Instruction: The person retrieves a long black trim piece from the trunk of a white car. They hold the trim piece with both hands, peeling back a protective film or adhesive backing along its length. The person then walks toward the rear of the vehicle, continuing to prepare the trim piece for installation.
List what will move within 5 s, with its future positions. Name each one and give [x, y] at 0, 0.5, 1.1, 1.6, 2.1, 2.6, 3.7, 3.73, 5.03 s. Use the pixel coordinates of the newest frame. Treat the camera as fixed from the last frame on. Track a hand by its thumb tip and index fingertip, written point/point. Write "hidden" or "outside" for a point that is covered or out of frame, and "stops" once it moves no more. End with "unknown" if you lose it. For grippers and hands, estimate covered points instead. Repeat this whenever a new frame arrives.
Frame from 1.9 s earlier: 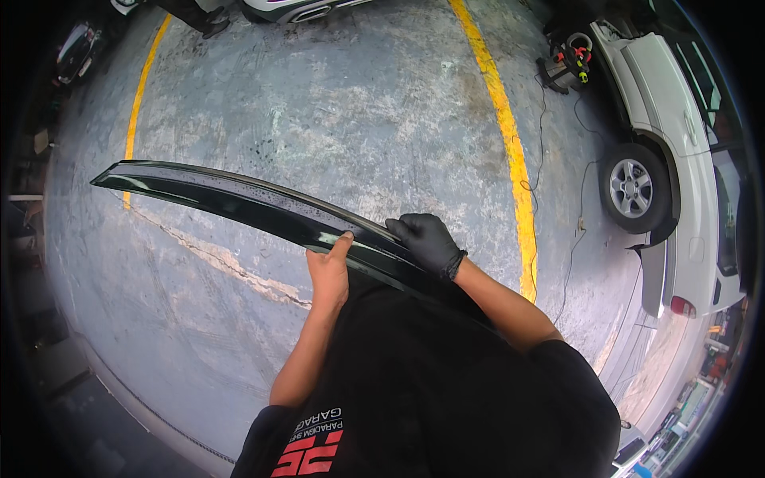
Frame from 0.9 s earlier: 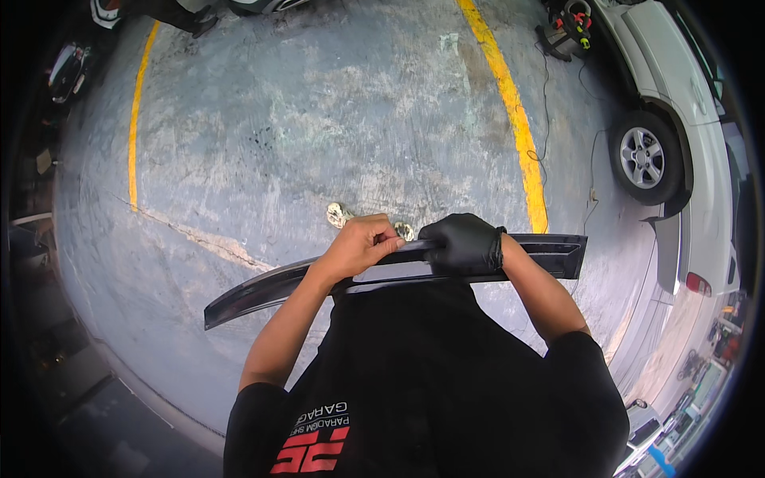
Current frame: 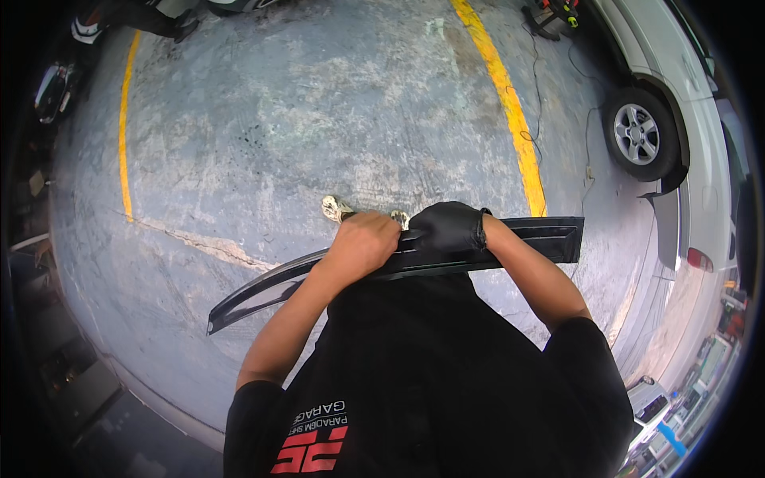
long black window visor trim: [400, 255] [396, 253] [393, 253] [401, 256] [401, 252] [393, 253] [401, 258] [401, 258] [381, 252]
left hand: [398, 236]/[394, 232] [363, 220]/[359, 216] [368, 231]/[370, 222] [396, 237]/[390, 236] [399, 231]/[398, 229] [382, 228]/[380, 229] [391, 241]/[382, 237] [391, 241]/[382, 239] [315, 225]/[311, 224]

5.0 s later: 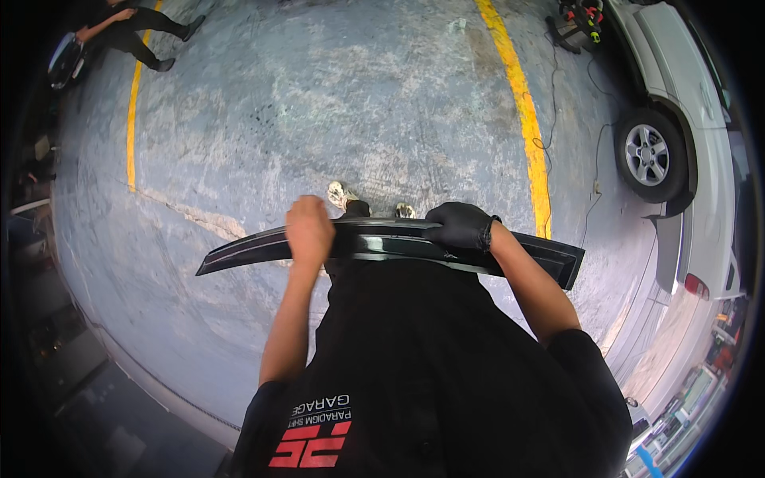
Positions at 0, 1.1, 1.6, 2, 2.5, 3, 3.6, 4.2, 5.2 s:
long black window visor trim: [390, 239] [399, 242] [401, 242] [415, 241] [409, 226] [372, 216] [393, 213] [505, 238] [628, 162]
left hand: [324, 206]/[321, 204] [391, 218]/[385, 219] [393, 217]/[389, 217] [308, 182]/[303, 188] [390, 196]/[384, 191] [358, 188]/[357, 186] [398, 192]/[401, 190] [514, 217]/[510, 213] [624, 147]/[622, 143]
right hand: [427, 236]/[431, 229] [431, 238]/[434, 229] [431, 238]/[433, 229] [434, 239]/[435, 232] [413, 225]/[422, 220] [374, 222]/[386, 226] [410, 229]/[413, 232] [514, 257]/[508, 257] [641, 169]/[634, 175]

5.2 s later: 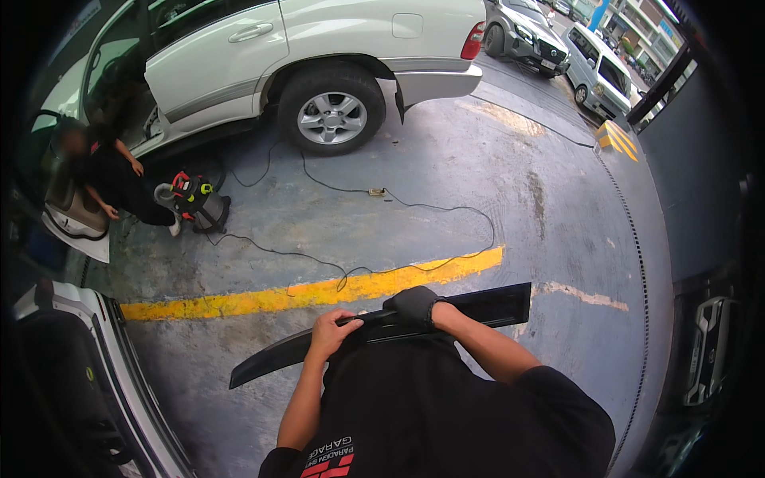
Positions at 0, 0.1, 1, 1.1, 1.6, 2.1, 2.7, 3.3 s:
long black window visor trim: [380, 326] [365, 319] [375, 300] [376, 300] [396, 299] [432, 328] [450, 395] [472, 448]
left hand: [358, 322]/[352, 317] [341, 314]/[338, 311] [348, 289]/[345, 291] [349, 286]/[345, 288] [376, 292]/[370, 288] [355, 341]/[353, 345] [415, 406]/[399, 410] [460, 453]/[458, 453]
right hand: [389, 321]/[395, 316] [373, 313]/[379, 308] [384, 294]/[384, 284] [384, 293]/[387, 285] [413, 284]/[413, 280] [461, 301]/[459, 294] [462, 364]/[453, 356] [474, 427]/[467, 421]

